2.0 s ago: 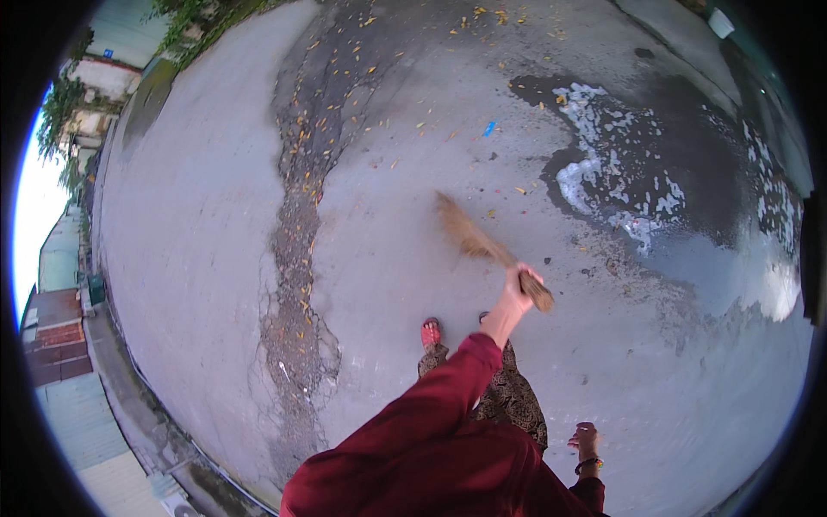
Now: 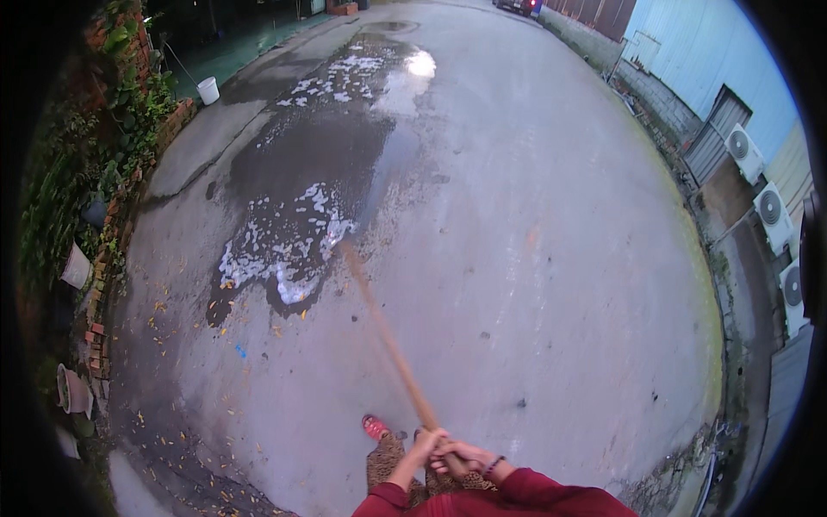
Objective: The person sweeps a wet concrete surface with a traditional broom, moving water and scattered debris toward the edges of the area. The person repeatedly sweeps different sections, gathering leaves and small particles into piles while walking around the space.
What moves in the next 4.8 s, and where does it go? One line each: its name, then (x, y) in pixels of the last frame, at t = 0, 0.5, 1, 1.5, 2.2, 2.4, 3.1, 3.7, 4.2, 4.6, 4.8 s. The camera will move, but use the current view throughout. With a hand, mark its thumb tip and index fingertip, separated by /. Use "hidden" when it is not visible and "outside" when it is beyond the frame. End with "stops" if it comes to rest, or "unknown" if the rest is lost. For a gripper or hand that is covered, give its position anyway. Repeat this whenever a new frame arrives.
straw hand broom: (394, 352) (541, 371) (286, 387) (382, 320) (291, 309) (314, 254) (382, 269) (357, 211) (371, 238) (254, 252) (285, 208)
left hand: (448, 427)/(447, 432) (312, 463)/(314, 461) outside (259, 491)/(261, 485) (263, 456)/(267, 451) (251, 439)/(253, 434) (267, 447)/(270, 444) (266, 395)/(270, 406) (229, 391)/(230, 393) (229, 378)/(231, 382) (226, 368)/(227, 371)
right hand: (436, 449)/(436, 450) (523, 395)/(523, 402) (299, 453)/(310, 449) (378, 398)/(383, 396) (303, 365)/(308, 368) (336, 320)/(341, 322) (379, 326)/(390, 321) (367, 265)/(372, 265) (351, 293)/(362, 289) (278, 292)/(283, 294) (308, 252)/(311, 252)

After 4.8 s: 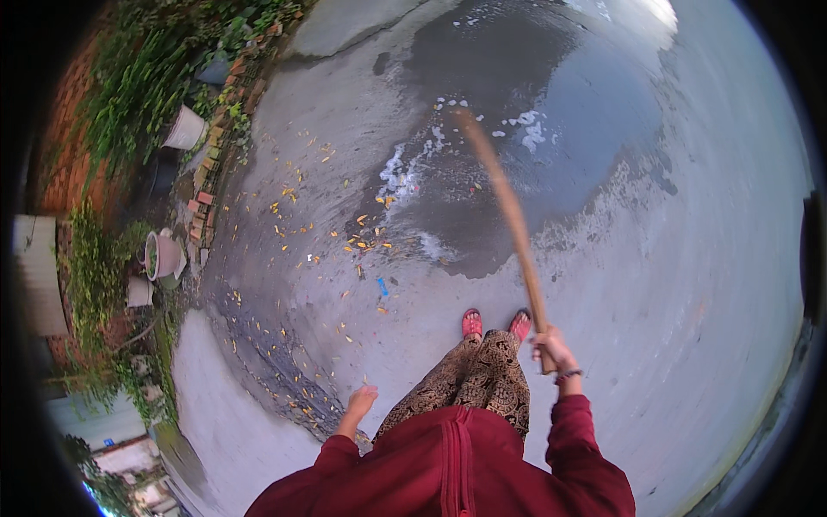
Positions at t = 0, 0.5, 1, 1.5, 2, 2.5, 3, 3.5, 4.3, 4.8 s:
straw hand broom: (517, 230) (616, 214) (520, 162) (618, 169) (457, 169) (491, 175) (355, 218) (367, 202) (446, 107) (392, 99)
left hand: (376, 395)/(374, 390) (409, 404)/(407, 400) (424, 356)/(423, 350) (433, 379)/(433, 371) (484, 256)/(486, 271) (513, 210)/(514, 219) (400, 243)/(393, 245) (412, 220)/(408, 222) (460, 139)/(465, 144) (445, 110)/(433, 117)
right hand: (533, 337)/(534, 332) (566, 270)/(571, 270) (562, 249)/(561, 248) (597, 217)/(597, 218) (510, 229)/(513, 233) (495, 231)/(495, 234) (393, 276)/(397, 276) (403, 242)/(406, 242) (452, 164)/(453, 163) (446, 113)/(448, 114)

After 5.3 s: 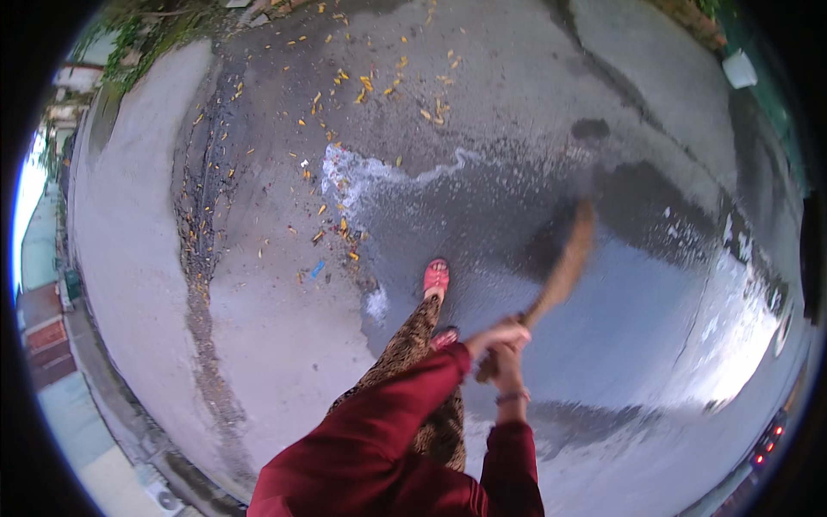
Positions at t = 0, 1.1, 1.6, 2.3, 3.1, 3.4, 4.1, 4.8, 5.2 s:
straw hand broom: (556, 287) (527, 165) (589, 103) (443, 131) (466, 42) (393, 56) outside outside outside
left hand: (521, 337)/(515, 340) (508, 231)/(506, 231) (624, 177)/(598, 158) (514, 170)/(489, 168) (493, 84)/(490, 87) (469, 77)/(445, 85) (497, 11)/(490, 18) outside outside
right hand: (485, 344)/(484, 345) (471, 263)/(469, 266) (621, 215)/(617, 216) (539, 202)/(540, 204) (485, 105)/(482, 104) (493, 80)/(484, 90) (489, 34)/(488, 35) outside outside

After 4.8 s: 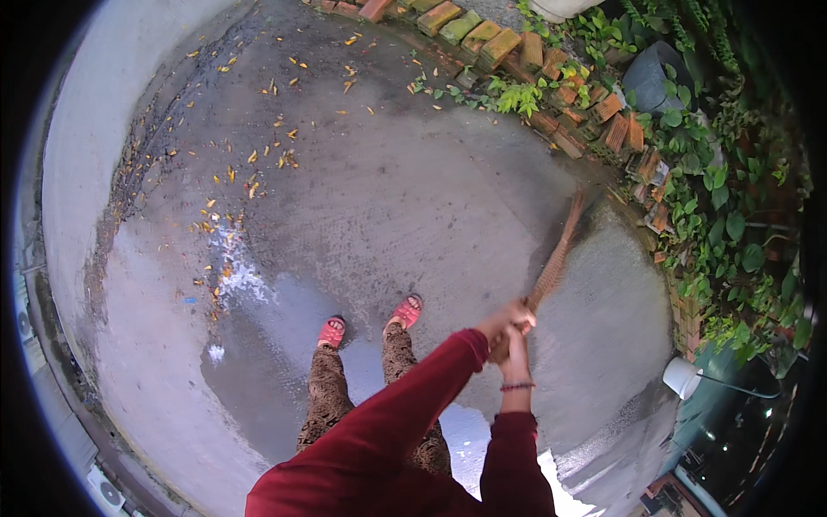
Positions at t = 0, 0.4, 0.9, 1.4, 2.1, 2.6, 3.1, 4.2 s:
straw hand broom: (549, 275) (381, 235) (594, 299) (517, 180) (628, 294) (547, 172) (621, 304) (535, 166)
left hand: (530, 325)/(529, 312) (417, 293)/(410, 287) (461, 308)/(462, 304) (238, 301)/(240, 300) (280, 245)/(288, 235) (285, 247)/(294, 235) (357, 198)/(364, 189) (359, 158)/(367, 148)
right hand: (499, 329)/(499, 329) (415, 338)/(411, 328) (536, 373)/(536, 372) (460, 247)/(464, 252) (583, 333)/(581, 336) (540, 263)/(541, 260) (578, 401)/(581, 394) (579, 336)/(577, 321)

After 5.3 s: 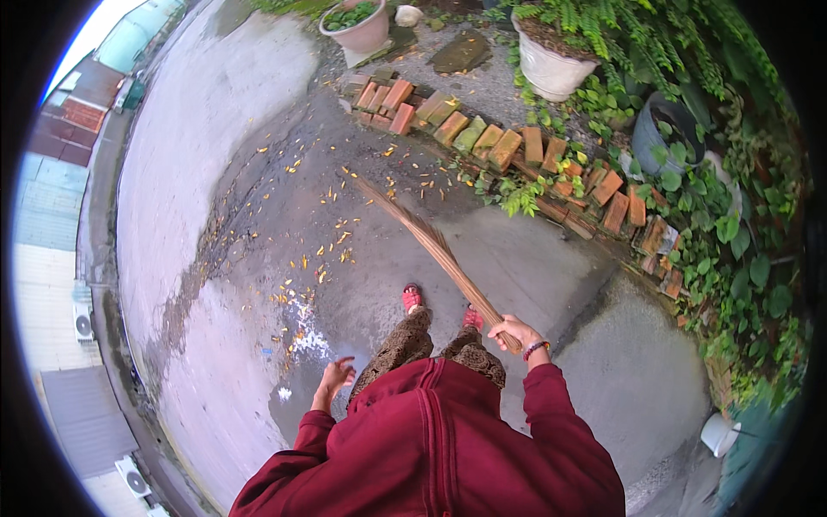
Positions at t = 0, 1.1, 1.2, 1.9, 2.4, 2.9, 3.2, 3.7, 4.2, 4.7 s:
straw hand broom: (439, 256) (466, 228) (462, 232) (419, 261) (433, 242) (373, 250) (408, 215) (366, 221) (341, 223) (355, 221)
left hand: (350, 372)/(354, 363) (339, 370)/(344, 361) (336, 380)/(340, 372) (340, 359)/(345, 349) (467, 292)/(458, 286) (408, 289)/(396, 282) (429, 258)/(422, 247) (403, 250)/(391, 244) (365, 244)/(365, 240) (373, 254)/(373, 250)
right hand: (489, 334)/(493, 328) (491, 311)/(495, 308) (482, 294)/(486, 295) (451, 327)/(454, 323) (436, 325)/(442, 321) (393, 317)/(398, 311) (407, 287)/(410, 283) (395, 278)/(400, 266) (356, 268)/(360, 261) (366, 283)/(369, 284)

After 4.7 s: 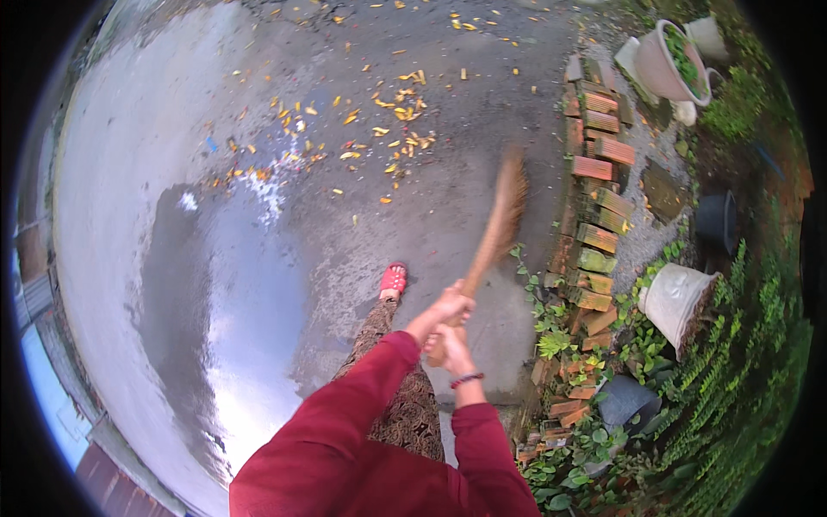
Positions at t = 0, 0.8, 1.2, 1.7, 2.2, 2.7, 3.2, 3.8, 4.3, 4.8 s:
straw hand broom: (491, 246) (448, 203) (517, 174) (465, 160) (568, 150) (565, 119) (430, 131) (498, 97) (417, 129) (351, 154)
left hand: (466, 307)/(462, 282) (448, 279)/(434, 253) (539, 258)/(511, 230) (483, 229)/(458, 210) (568, 199)/(549, 177) (586, 180)/(559, 154) (462, 196)/(439, 180) (518, 149)/(496, 137) (478, 183)/(437, 175) (398, 204)/(373, 199)
right hand: (430, 330)/(430, 331) (421, 316)/(422, 315) (524, 303)/(522, 291) (470, 270)/(467, 258) (550, 224)/(545, 216) (578, 217)/(572, 205) (456, 238)/(449, 226) (502, 188)/(499, 187) (483, 232)/(482, 229) (393, 250)/(395, 252)

